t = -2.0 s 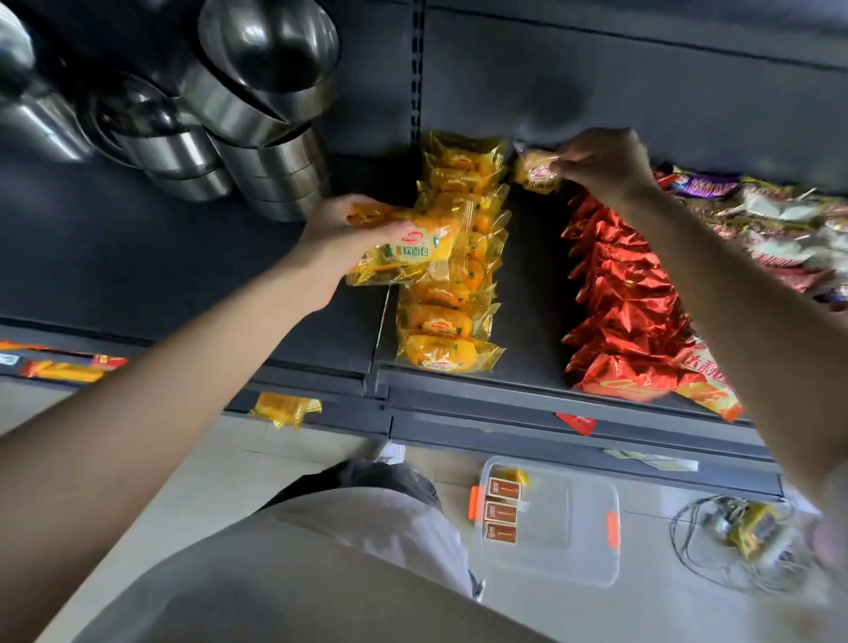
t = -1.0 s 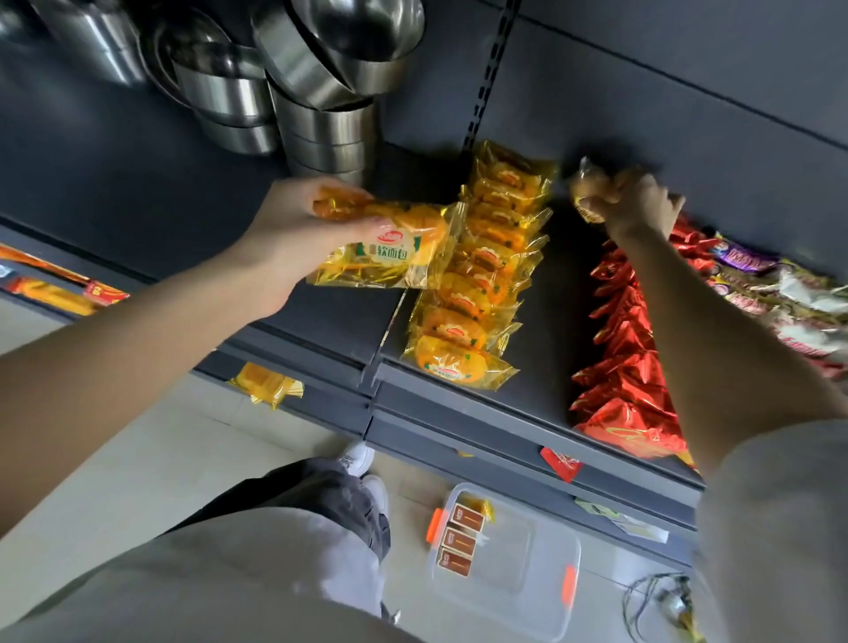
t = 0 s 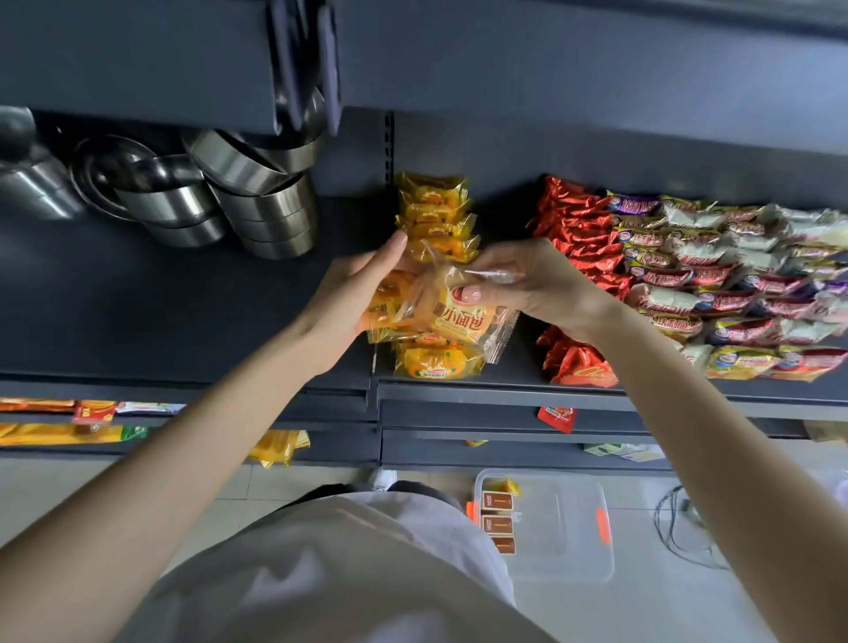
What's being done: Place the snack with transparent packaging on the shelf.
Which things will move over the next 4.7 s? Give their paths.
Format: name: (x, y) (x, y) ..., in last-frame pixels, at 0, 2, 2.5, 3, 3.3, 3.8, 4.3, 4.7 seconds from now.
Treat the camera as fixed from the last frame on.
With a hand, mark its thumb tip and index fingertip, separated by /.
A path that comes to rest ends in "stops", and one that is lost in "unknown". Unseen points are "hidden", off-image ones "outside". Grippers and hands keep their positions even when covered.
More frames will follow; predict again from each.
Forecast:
small bun in transparent wrapper: (464, 309) (367, 283) (303, 299) (371, 284) (486, 301) (821, 444) outside outside
yellow soft bread packet: (394, 302) hidden hidden (493, 194) (503, 195) stops
left hand: (410, 243)/(430, 268) (374, 279)/(362, 266) (322, 291)/(294, 279) (379, 275)/(365, 264) (496, 288)/(466, 270) (790, 423)/(780, 393) outside outside

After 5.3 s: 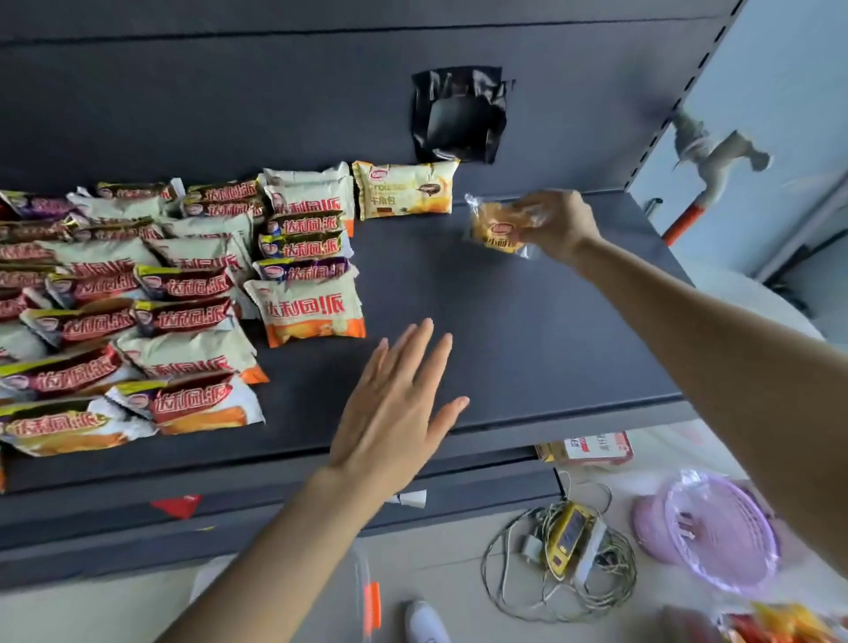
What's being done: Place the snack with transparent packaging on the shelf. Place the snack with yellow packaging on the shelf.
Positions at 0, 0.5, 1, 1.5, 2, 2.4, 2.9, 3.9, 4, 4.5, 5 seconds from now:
small bun in transparent wrapper: (501, 228) (496, 189) stops
yellow soft bread packet: (279, 568) (279, 568) (279, 568) (279, 568) (279, 568) (279, 568) (277, 567) outside outside outside outside
left hand: (460, 394)/(436, 344) (457, 393)/(438, 349) (460, 404)/(441, 347) outside/(230, 604) outside outside outside outside outside outside outside
right hand: (508, 235)/(511, 204) (510, 194)/(521, 161) (501, 225)/(537, 193) (318, 592)/(374, 489) outside/(272, 620) (270, 597)/(280, 594) (275, 570)/(283, 564) outside outside outside outside

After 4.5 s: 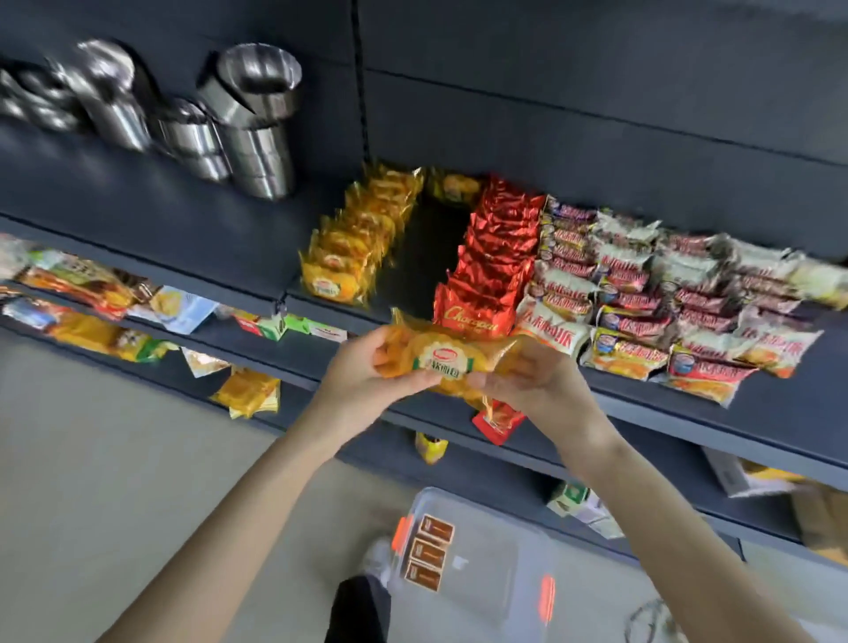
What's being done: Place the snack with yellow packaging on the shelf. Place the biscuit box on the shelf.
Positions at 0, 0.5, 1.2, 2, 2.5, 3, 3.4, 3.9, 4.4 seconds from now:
yellow soft bread packet: (445, 359) (428, 198) (441, 181) (447, 198) (447, 202) (447, 202) (447, 202) hidden hidden
left hand: (438, 382)/(429, 351) (343, 199)/(330, 157) (302, 219)/(298, 207) (298, 204)/(291, 190) (311, 199)/(300, 185) (428, 323)/(404, 267) (453, 469)/(433, 419) (415, 511)/(407, 478) (426, 517)/(423, 490)
right hand: (470, 383)/(482, 367) (426, 207)/(441, 190) (443, 181)/(457, 167) (459, 187)/(469, 179) (452, 184)/(460, 160) (461, 327)/(468, 272) (496, 500)/(500, 427) (441, 525)/(454, 500) (429, 529)/(437, 519)

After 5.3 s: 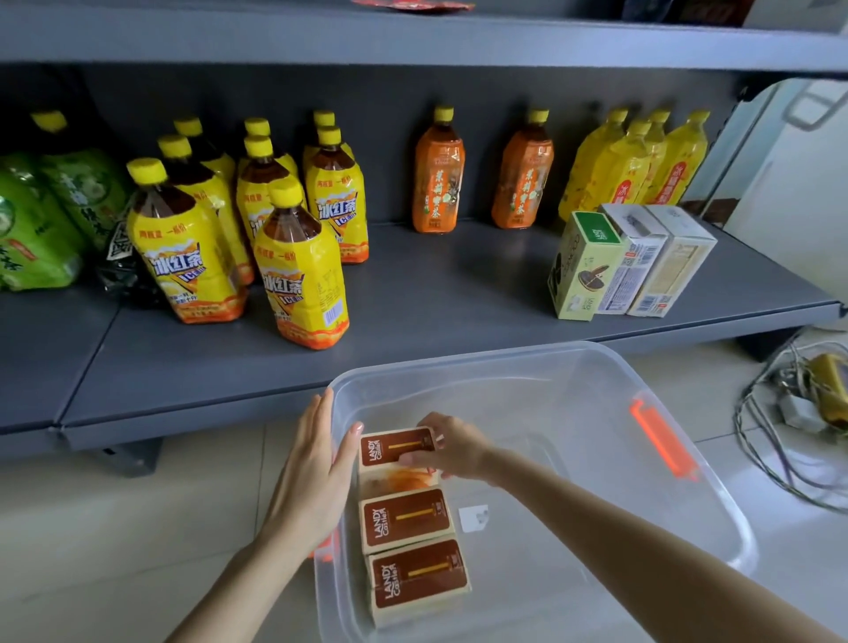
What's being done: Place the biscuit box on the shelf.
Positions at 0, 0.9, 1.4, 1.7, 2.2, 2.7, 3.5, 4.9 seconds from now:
Cookico biscuit box: (399, 457) (405, 421) (360, 405) (263, 442) (264, 438) (239, 307) hidden hidden
Cookico biscuit box: (405, 518) (405, 518) (405, 518) (405, 518) (395, 492) (527, 325) hidden hidden
left hand: (355, 420)/(329, 381) (344, 405)/(331, 370) (345, 412)/(328, 379) (235, 432)/(229, 418) (233, 431)/(232, 416) (196, 293)/(204, 321) unknown
right hand: (397, 454)/(410, 429) (432, 385)/(440, 373) (443, 382)/(412, 407) (416, 485)/(414, 480) (395, 467)/(401, 445) (613, 259)/(584, 322) unknown

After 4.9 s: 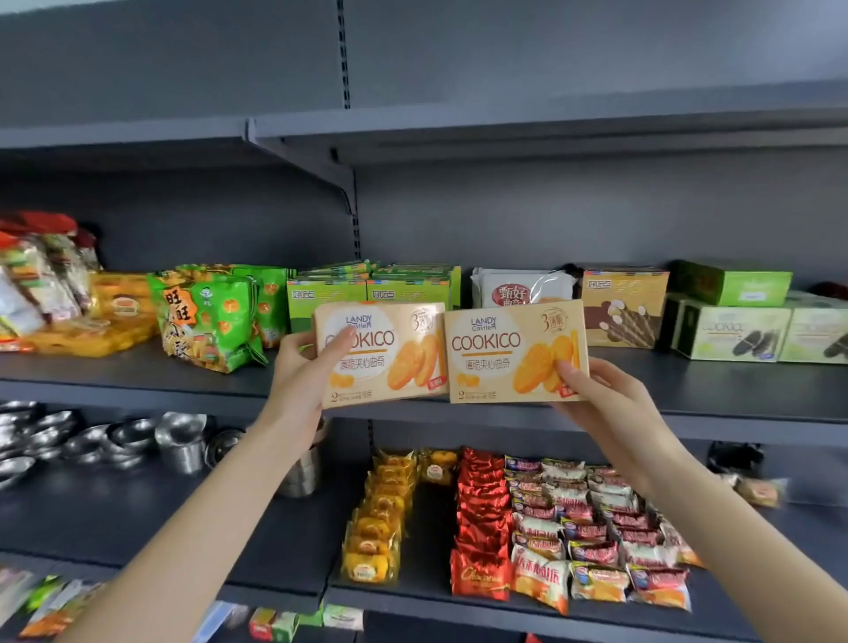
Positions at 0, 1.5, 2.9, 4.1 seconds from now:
Cookico biscuit box: (380, 353) (580, 343) (684, 366) outside
Cookico biscuit box: (517, 351) (718, 347) (831, 378) outside
left hand: (353, 330)/(332, 325) (559, 337)/(547, 326) (652, 388)/(633, 349) (846, 603)/(808, 573)
right hand: (559, 367)/(550, 363) (743, 366)/(743, 352) outside outside

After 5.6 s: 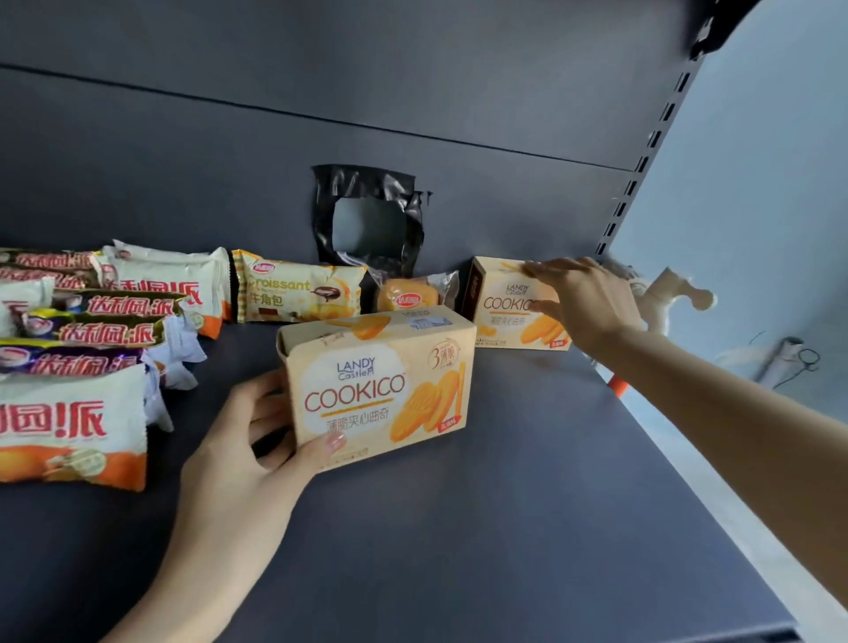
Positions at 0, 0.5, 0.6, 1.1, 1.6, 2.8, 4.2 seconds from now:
Cookico biscuit box: (380, 388) (510, 360) (532, 354) (538, 326) (542, 327) hidden hidden
Cookico biscuit box: (519, 305) (521, 273) (521, 273) (521, 273) (521, 273) hidden hidden
left hand: (339, 444)/(303, 386) (468, 388)/(440, 342) (494, 376)/(468, 344) (500, 345)/(478, 325) (509, 360)/(465, 324) unknown
right hand: (532, 300)/(525, 255) (524, 346)/(500, 290) (550, 353)/(524, 287) (569, 347)/(565, 280) (565, 342)/(595, 261) unknown

